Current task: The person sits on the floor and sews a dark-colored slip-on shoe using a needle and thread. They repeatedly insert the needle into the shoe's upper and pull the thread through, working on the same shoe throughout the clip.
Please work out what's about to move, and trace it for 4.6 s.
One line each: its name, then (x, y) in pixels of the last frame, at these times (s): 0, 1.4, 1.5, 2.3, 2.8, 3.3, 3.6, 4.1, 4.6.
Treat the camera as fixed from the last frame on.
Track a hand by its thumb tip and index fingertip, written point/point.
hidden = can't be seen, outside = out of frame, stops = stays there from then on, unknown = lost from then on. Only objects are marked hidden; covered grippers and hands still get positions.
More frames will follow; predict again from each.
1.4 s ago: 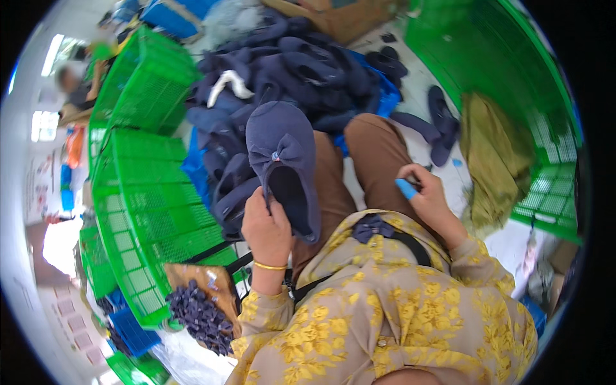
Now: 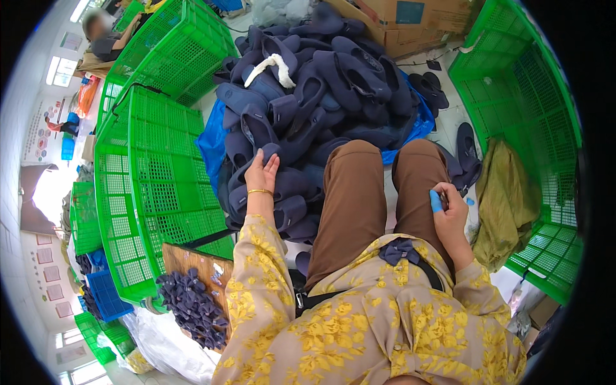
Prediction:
navy slip-on shoe: (259, 133) (406, 207) stops
small navy fabric bow: (398, 251) (398, 251) (396, 255) (386, 248) (401, 248) (407, 262) (402, 265) (392, 269) (390, 278)
black thread snips: (444, 199) (553, 244) hidden (421, 248) (432, 250) (436, 254) (435, 252) (443, 261) (441, 263)
left hand: (259, 151)/(259, 152) (381, 250)/(384, 246) (388, 253)/(388, 247) (369, 237)/(374, 235) (384, 243)/(390, 240) (387, 269)/(404, 251) (393, 270)/(400, 257) (384, 272)/(392, 262) (383, 280)/(391, 271)
right hand: (436, 193)/(438, 190) (549, 232)/(547, 232) (570, 251)/(569, 253) (405, 261)/(404, 247) (412, 258)/(409, 254) (422, 267)/(417, 265) (420, 264)/(414, 259) (424, 280)/(415, 271) (431, 286)/(413, 276)

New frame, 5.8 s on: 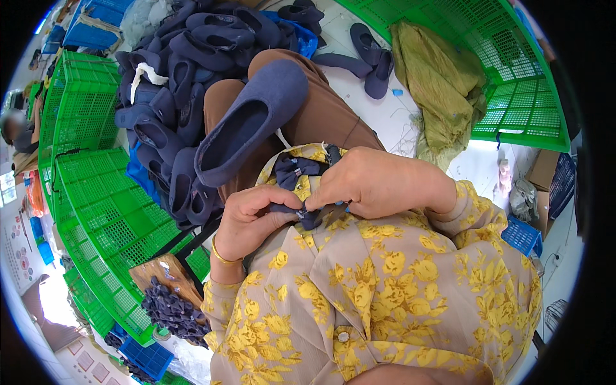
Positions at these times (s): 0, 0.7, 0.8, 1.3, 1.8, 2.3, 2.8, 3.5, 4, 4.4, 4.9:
small navy fabric bow: (300, 213) (304, 208) (303, 204) (298, 191) (269, 176) (274, 182) (284, 179) (295, 175) (277, 162) (297, 136) (283, 106)
black thread snips: (332, 183) (328, 196) (326, 194) (333, 156) (337, 328) (305, 172) (343, 121) (380, 101) (537, 49) (387, 105) (316, 98)
sewing needle with thread: (305, 208) hidden hidden hidden hidden hidden (294, 135) (326, 119) hidden hidden hidden
left hand: (293, 216)/(297, 205) (300, 211)/(301, 200) (300, 208)/(300, 197) (294, 194)/(293, 186) (264, 181)/(264, 174) (278, 183)/(277, 172) (290, 180)/(290, 176) (293, 180)/(295, 176) (272, 164)/(276, 162) (289, 134)/(290, 135) (266, 124)/(273, 116)
right hand: (346, 203)/(309, 208) (331, 203)/(312, 200) (331, 201)/(313, 195) (318, 178)/(314, 172) unknown

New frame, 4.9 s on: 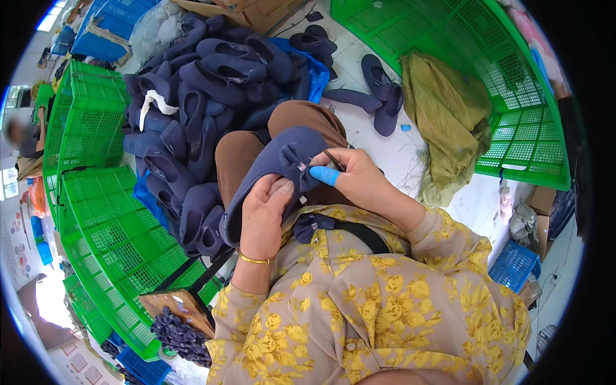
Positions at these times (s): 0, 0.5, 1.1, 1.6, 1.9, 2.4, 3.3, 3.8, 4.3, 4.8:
navy slip-on shoe: (268, 175) (271, 193) (272, 192) (278, 189) (277, 189) (277, 189) (277, 189) (272, 195) stops
small navy fabric bow: (300, 167) (303, 187) (302, 187) (296, 197) (295, 198) (294, 199) (298, 199) (301, 208) stops
black thread snips: (333, 161) (333, 175) (332, 180) (336, 200) (328, 206) (327, 205) (317, 200) (308, 190) (321, 172) (368, 118)
sewing needle with thread: hidden hidden (309, 183) (307, 194) (305, 198) (305, 197) hidden hidden hidden hidden
left hand: (285, 185)/(290, 174) (290, 200)/(294, 196) (300, 184)/(299, 200) (294, 198)/(298, 189) (292, 199)/(294, 191) (290, 202)/(294, 192) (296, 200)/(301, 192) (302, 209)/(306, 201) stops
right hand: (314, 172)/(311, 172) (316, 189)/(315, 191) (314, 192)/(316, 193) (323, 205)/(318, 198) (322, 212)/(314, 202) (323, 212)/(314, 204) (318, 206)/(316, 190) (315, 201)/(307, 190) (318, 175)/(313, 167) (345, 134)/(340, 131)

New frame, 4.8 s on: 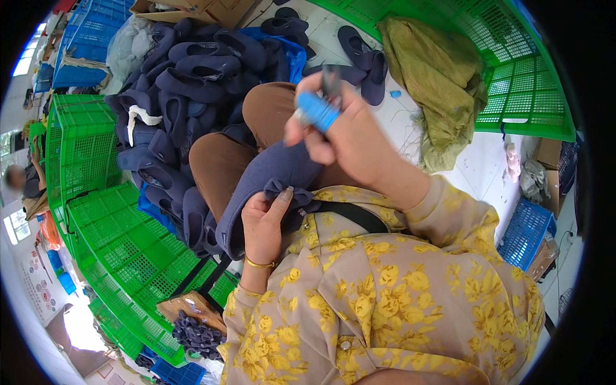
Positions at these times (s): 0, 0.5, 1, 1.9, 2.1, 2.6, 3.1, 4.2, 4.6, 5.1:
navy slip-on shoe: (257, 188) (264, 185) (263, 185) (261, 186) (260, 188) (258, 185) (258, 182) (250, 188) (245, 198) (214, 179)
small navy fabric bow: (289, 193) (296, 192) (292, 197) (296, 193) (298, 193) (299, 189) (304, 185) hidden hidden (263, 209)
black thread snips: (331, 87) hidden (322, 197) (314, 201) (311, 202) (312, 185) (316, 171) (280, 193) (274, 206) (307, 55)
left hand: (289, 192)/(292, 188) (292, 195)/(295, 192) (288, 200)/(291, 189) (293, 197)/(292, 192) (296, 198)/(291, 198) (292, 196)/(292, 194) (290, 188)/(298, 184) (290, 191)/(294, 181) (289, 193)/(291, 184) (247, 216)/(227, 212)

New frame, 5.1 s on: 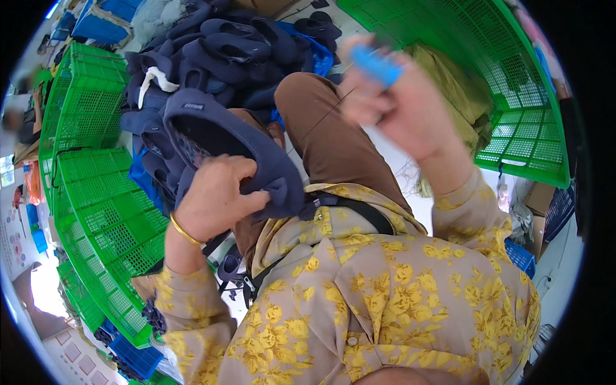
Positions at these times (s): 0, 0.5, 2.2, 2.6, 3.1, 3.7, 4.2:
navy slip-on shoe: (236, 151) (238, 172) (253, 166) stops
small navy fabric bow: (280, 193) (267, 218) (268, 221) (269, 221) (272, 219) stops
black thread snips: (379, 53) (476, 50) (291, 203) (291, 204) (289, 206) (275, 226) (282, 168)
left hand: (262, 197)/(241, 189) (259, 215)/(253, 204) (264, 225)/(260, 218) (264, 224)/(262, 219) (270, 222)/(266, 217) (268, 218)/(264, 211) (269, 219)/(264, 211)
right hand: (376, 52)/(365, 58) (468, 42)/(459, 34) (299, 205)/(276, 212) (303, 203)/(274, 212) (295, 209)/(282, 208) (289, 220)/(272, 222) (263, 198)/(261, 198)

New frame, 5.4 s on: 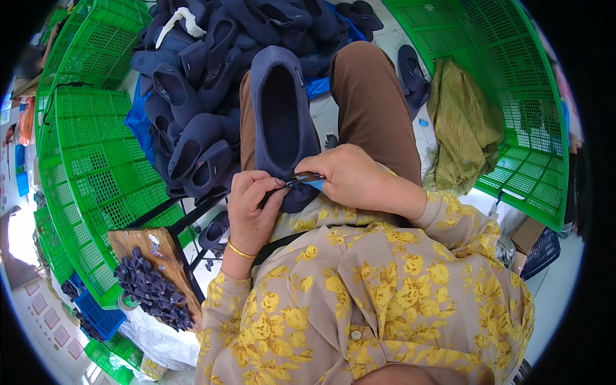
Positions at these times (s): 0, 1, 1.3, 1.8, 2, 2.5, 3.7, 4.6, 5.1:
small navy fabric bow: (290, 185) hidden hidden (296, 181) (294, 181) (300, 171) (295, 177) (298, 178) hidden
black thread snips: (308, 177) (280, 178) (289, 185) (335, 137) (339, 137) (345, 118) (290, 105) (291, 150) (284, 171)
sewing needle with thread: hidden hidden hidden (300, 151) (300, 144) (311, 133) hidden hidden hidden
left hand: (281, 193)/(279, 184) (278, 192)/(271, 187) (280, 192)/(276, 183) (289, 190)/(283, 182) (288, 190)/(282, 183) (294, 178)/(286, 168) (293, 185)/(283, 179) (295, 185)/(288, 181) (295, 186)/(282, 174)
right hand: (326, 176)/(302, 174) (291, 182)/(279, 171) (301, 174)/(285, 173) (306, 140)/(301, 144) (312, 138)/(307, 141) (315, 127)/(316, 123) (310, 104)/(295, 98) (299, 160)/(289, 160) (307, 169)/(285, 159)

